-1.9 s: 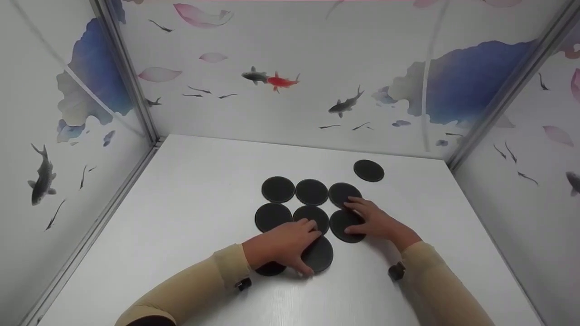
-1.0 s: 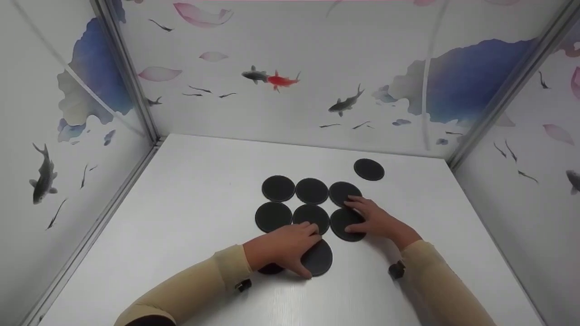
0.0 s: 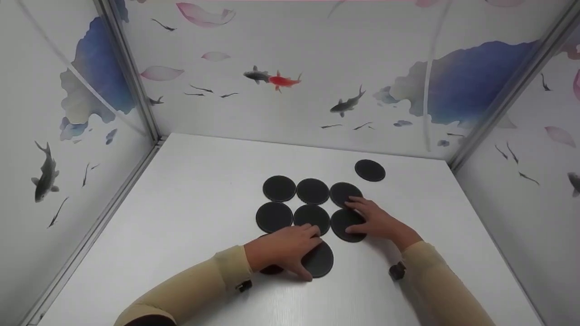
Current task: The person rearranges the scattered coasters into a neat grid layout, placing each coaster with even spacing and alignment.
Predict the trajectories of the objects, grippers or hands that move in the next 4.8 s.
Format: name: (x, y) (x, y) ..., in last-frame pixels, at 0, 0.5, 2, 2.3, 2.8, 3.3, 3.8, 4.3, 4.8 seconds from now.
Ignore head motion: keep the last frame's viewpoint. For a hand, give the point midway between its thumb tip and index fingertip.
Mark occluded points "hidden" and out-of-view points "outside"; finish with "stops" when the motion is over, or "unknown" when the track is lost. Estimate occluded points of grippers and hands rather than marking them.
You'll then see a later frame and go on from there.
left hand: (320, 260) (311, 236) (285, 237) stops
right hand: (350, 216) (350, 216) (350, 213) (357, 198) (380, 178) (378, 173) (373, 171) stops

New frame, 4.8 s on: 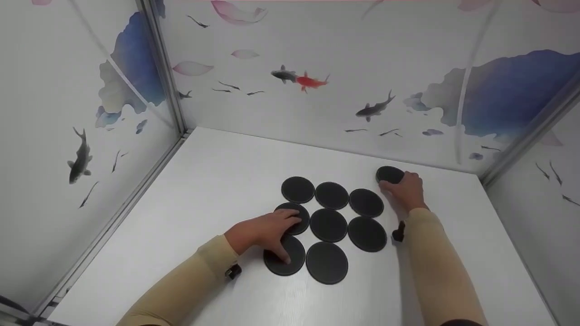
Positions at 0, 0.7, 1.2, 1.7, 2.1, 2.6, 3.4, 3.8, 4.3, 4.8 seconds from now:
round black coaster: (391, 177) (393, 179) (394, 185) (394, 195) (389, 205) (384, 221) (374, 245) (372, 255) (371, 263) (371, 269)
right hand: (396, 179) (398, 182) (399, 187) (398, 197) (395, 208) (389, 222) (381, 247) (379, 255) (378, 262) (377, 269)

